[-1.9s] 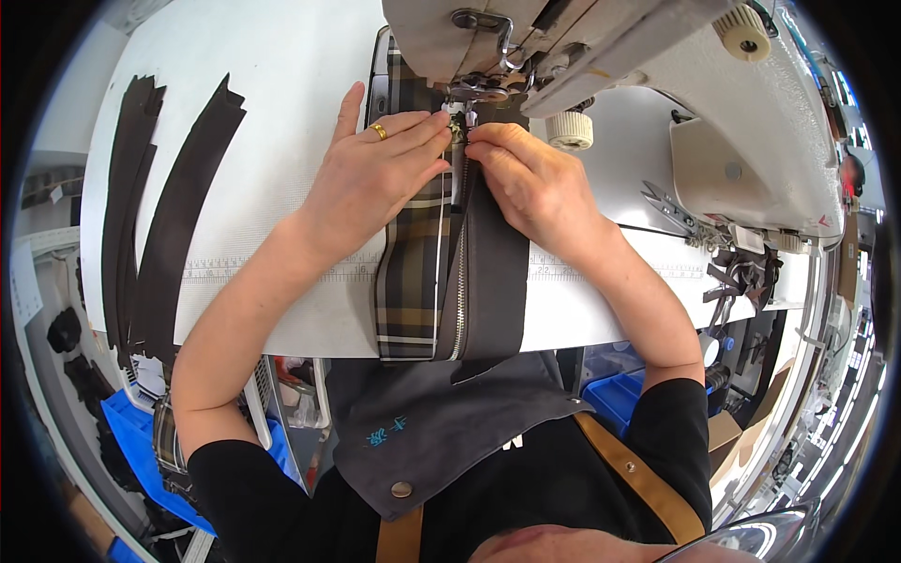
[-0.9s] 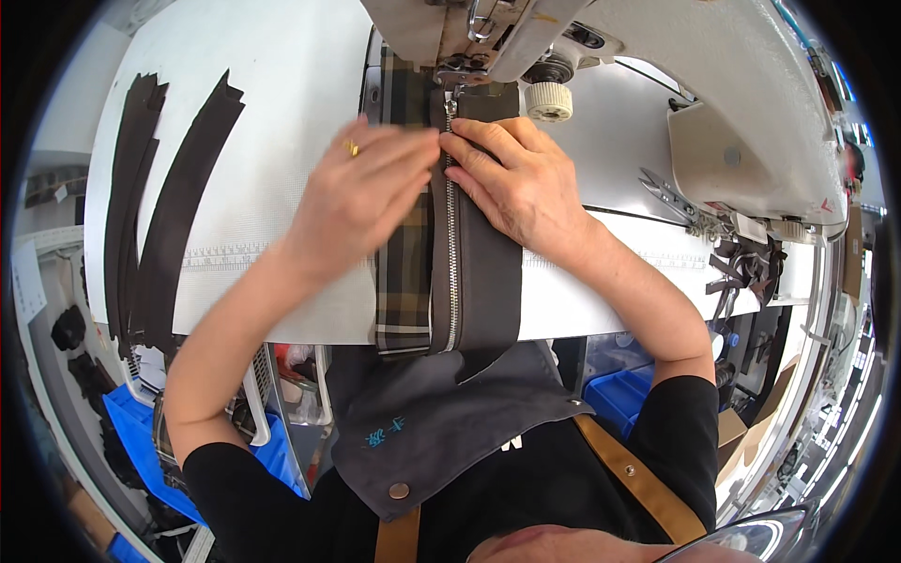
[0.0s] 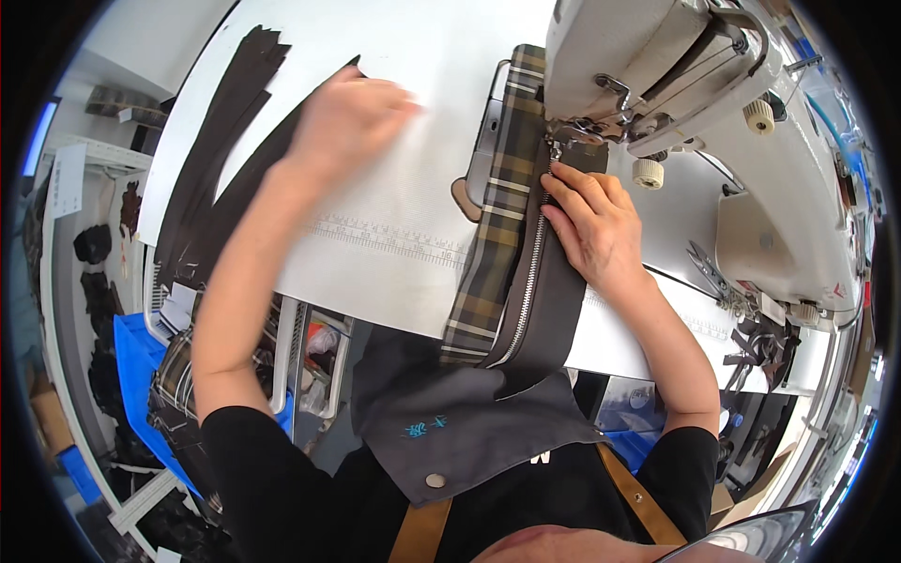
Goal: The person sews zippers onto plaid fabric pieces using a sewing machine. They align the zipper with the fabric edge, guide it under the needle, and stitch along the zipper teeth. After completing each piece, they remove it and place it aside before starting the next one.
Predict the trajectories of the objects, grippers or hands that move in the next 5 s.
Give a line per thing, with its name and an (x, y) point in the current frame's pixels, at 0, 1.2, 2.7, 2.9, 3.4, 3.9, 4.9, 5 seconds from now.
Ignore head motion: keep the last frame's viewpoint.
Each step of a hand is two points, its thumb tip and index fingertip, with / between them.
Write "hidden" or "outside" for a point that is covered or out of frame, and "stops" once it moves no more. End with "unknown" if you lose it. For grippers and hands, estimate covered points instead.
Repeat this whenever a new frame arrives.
plaid fabric piece with zipper: (518, 232) (518, 251) (534, 262) (535, 259) stops
dark fabric strip: (268, 158) (383, 270) (484, 247) (483, 244) (494, 247) stops
left hand: (410, 108)/(406, 106) (372, 323)/(392, 293) (503, 181)/(534, 169) (500, 176)/(532, 166) (502, 177)/(534, 166) (499, 178)/(531, 168) (509, 195)/(541, 163) (511, 196)/(540, 164)
right hand: (549, 208)/(550, 179) (549, 201)/(546, 175) (547, 213)/(550, 185) (546, 212)/(548, 185) (561, 198)/(563, 178) (561, 193)/(564, 174) (548, 216)/(569, 164) (555, 215)/(576, 167)

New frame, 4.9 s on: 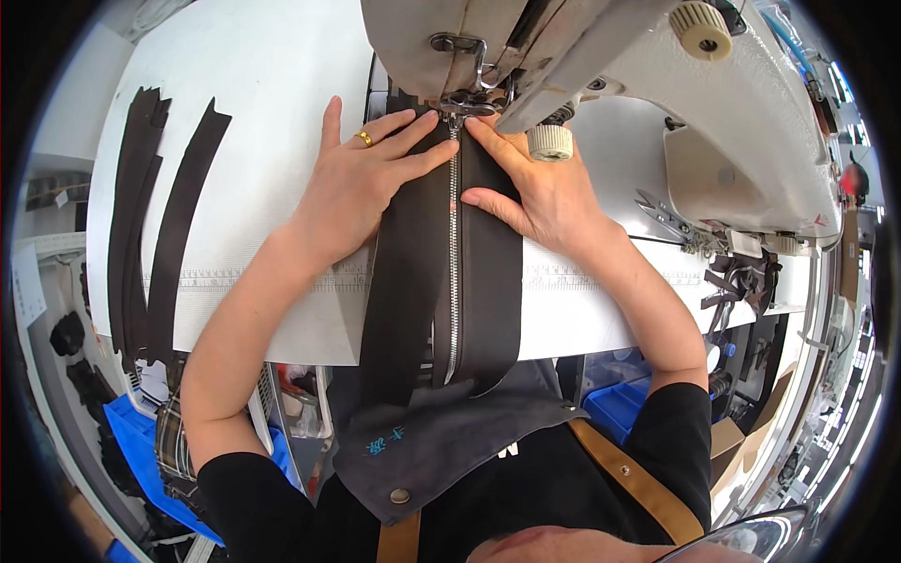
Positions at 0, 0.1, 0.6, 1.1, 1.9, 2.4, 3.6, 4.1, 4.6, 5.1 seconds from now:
plaid fabric piece with zipper: (462, 246) (464, 247) (461, 247) (460, 252) (456, 253) (462, 253) (462, 250) (461, 251) (462, 251) (448, 273)
dark fabric strip: (401, 253) (403, 253) (403, 252) (400, 254) (399, 257) (402, 262) (404, 258) (403, 259) (400, 257) (368, 284)
left hand: (420, 189)/(447, 145) (423, 190)/(447, 146) (393, 178)/(451, 150) (387, 171)/(447, 149) (390, 175)/(445, 152) (387, 171)/(448, 147) (399, 191)/(443, 162) (395, 164)/(438, 141) (395, 164)/(431, 149) (397, 314)/(392, 306)
right hand: (467, 202)/(481, 138) (475, 199)/(489, 139) (845, 201)/(839, 198) (844, 226)/(838, 216) (460, 128)/(473, 120) (480, 119)/(474, 123) (467, 132)/(466, 112) (496, 148)/(472, 116) (498, 154)/(457, 122) (537, 263)/(533, 237)

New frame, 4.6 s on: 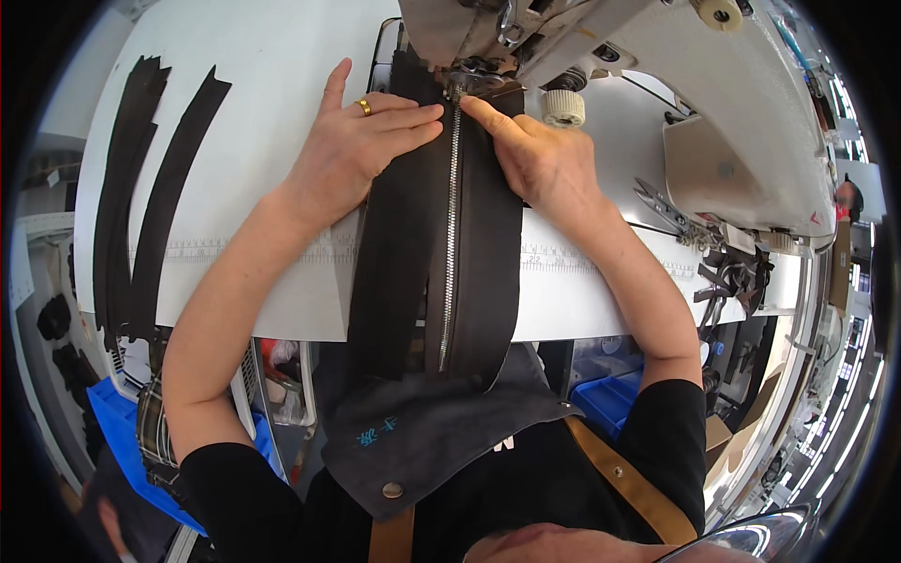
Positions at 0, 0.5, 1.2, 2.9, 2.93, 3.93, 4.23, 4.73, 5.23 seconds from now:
plaid fabric piece with zipper: (459, 228) (445, 248) (447, 249) (462, 229) (462, 226) (455, 212) (447, 222) (445, 186) (448, 183)
dark fabric strip: (394, 232) (361, 256) (388, 229) (412, 234) (412, 232) (415, 218) (420, 161) (413, 88) (415, 83)
left hand: (395, 137)/(433, 125) (389, 289)/(385, 280) (353, 296)/(426, 292) (423, 175)/(434, 133) (423, 173)/(434, 131) (434, 177)/(447, 124) (430, 170)/(445, 124) (423, 156)/(439, 118) (429, 143)/(437, 118)
right hand: (500, 134)/(461, 98) (535, 243)/(532, 216) (466, 310)/(457, 267) (461, 343)/(445, 303) (461, 341)/(445, 300) (477, 284)/(451, 247) (475, 241)/(450, 209) (484, 163)/(449, 138) (516, 95)/(501, 122)

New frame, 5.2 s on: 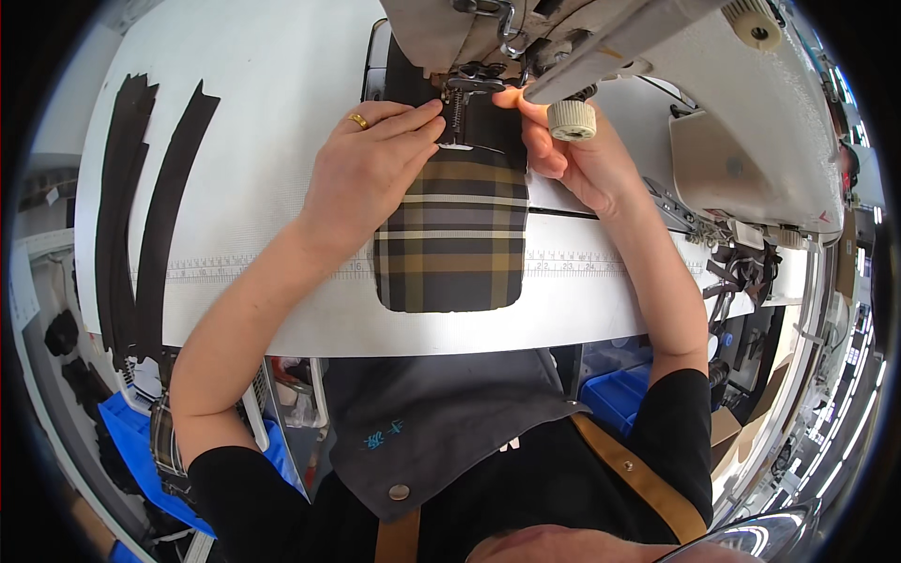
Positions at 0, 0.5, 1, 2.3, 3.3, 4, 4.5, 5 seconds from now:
plaid fabric piece with zipper: (450, 190) (449, 191) (448, 189) (446, 192) (447, 186) (443, 184) (428, 181) (413, 183)
left hand: (429, 149)/(437, 123) (414, 140)/(434, 119) (420, 139)/(435, 122) (426, 133)/(436, 116) (425, 140)/(435, 132) (430, 128)/(435, 121) (430, 113)/(425, 111) (425, 111)/(431, 105)
right hand: (518, 97)/(503, 125) (470, 142)/(460, 124) (469, 143)/(468, 133) (459, 143)/(467, 126) (512, 137)/(479, 102) (501, 158)/(470, 134) (467, 200)/(465, 163) (438, 182)/(441, 168)

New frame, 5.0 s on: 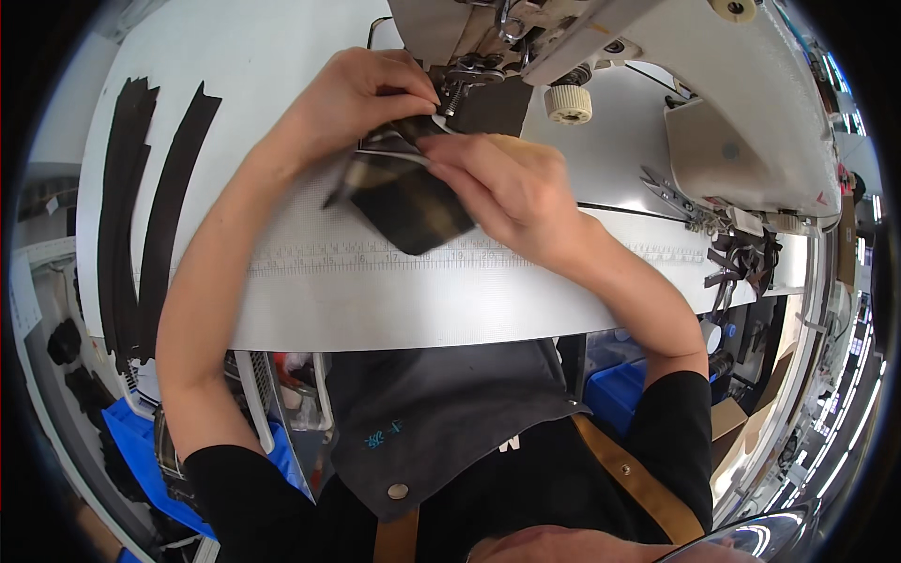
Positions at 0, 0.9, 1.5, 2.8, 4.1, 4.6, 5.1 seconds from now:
plaid fabric piece with zipper: (415, 176) (423, 196) (440, 186) (447, 158) (446, 153) (456, 141) (372, 229)
dark fabric strip: hidden hidden hidden hidden hidden (348, 6) (310, 217)
metal thread snips: (670, 196) (670, 196) (670, 196) (670, 196) (670, 196) (663, 185) (653, 232)
left hand: (426, 105)/(430, 100) (431, 109)/(429, 107) (424, 124)/(435, 116) (411, 109)/(431, 101) (403, 113)/(422, 111) (411, 120)/(417, 115) (397, 331)/(396, 324)
right hand: (440, 174)/(442, 160) (430, 239)/(420, 166) (489, 175)/(456, 148) (499, 135)/(465, 110) (710, 198)/(718, 173) (669, 183)/(670, 174) (628, 219)/(641, 190)

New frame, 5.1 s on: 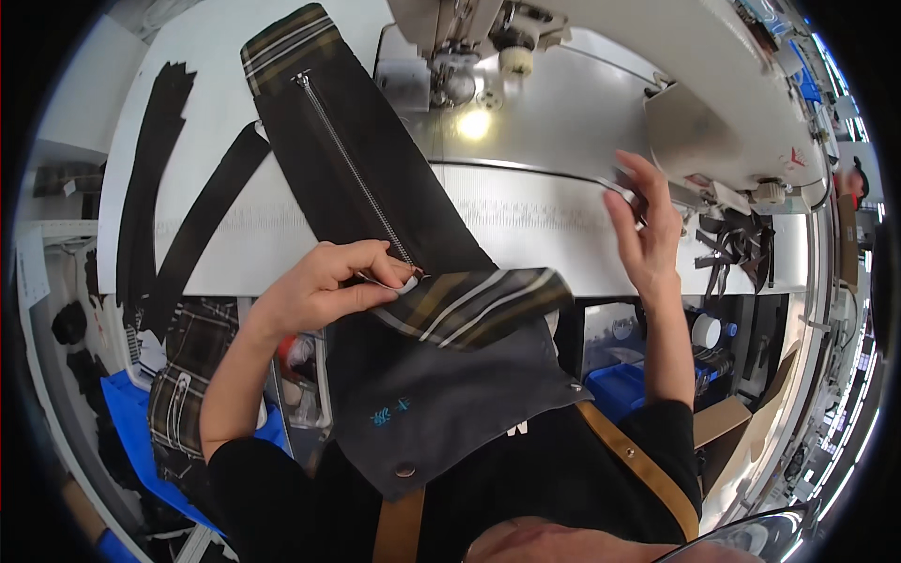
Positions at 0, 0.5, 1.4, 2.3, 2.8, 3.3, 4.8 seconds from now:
plaid fabric piece with zipper: (373, 190) (367, 202) (360, 175) hidden hidden hidden hidden
metal thread snips: (626, 194) (463, 165) hidden hidden hidden hidden hidden
plaid fabric piece with slit: (186, 387) (186, 387) (186, 387) (188, 377) (128, 452) (237, 245) (401, 178)
left hand: (389, 282)/(389, 277) (389, 302)/(391, 299) (315, 120)/(312, 138) (213, 318)/(211, 309) (87, 363)/(76, 358) unknown
right hand: (604, 187)/(615, 161) (487, 182)/(482, 169) (463, 200)/(441, 151) (490, 157)/(472, 133) (493, 138)/(481, 108) (363, 173)/(350, 125) (454, 123)/(440, 111)

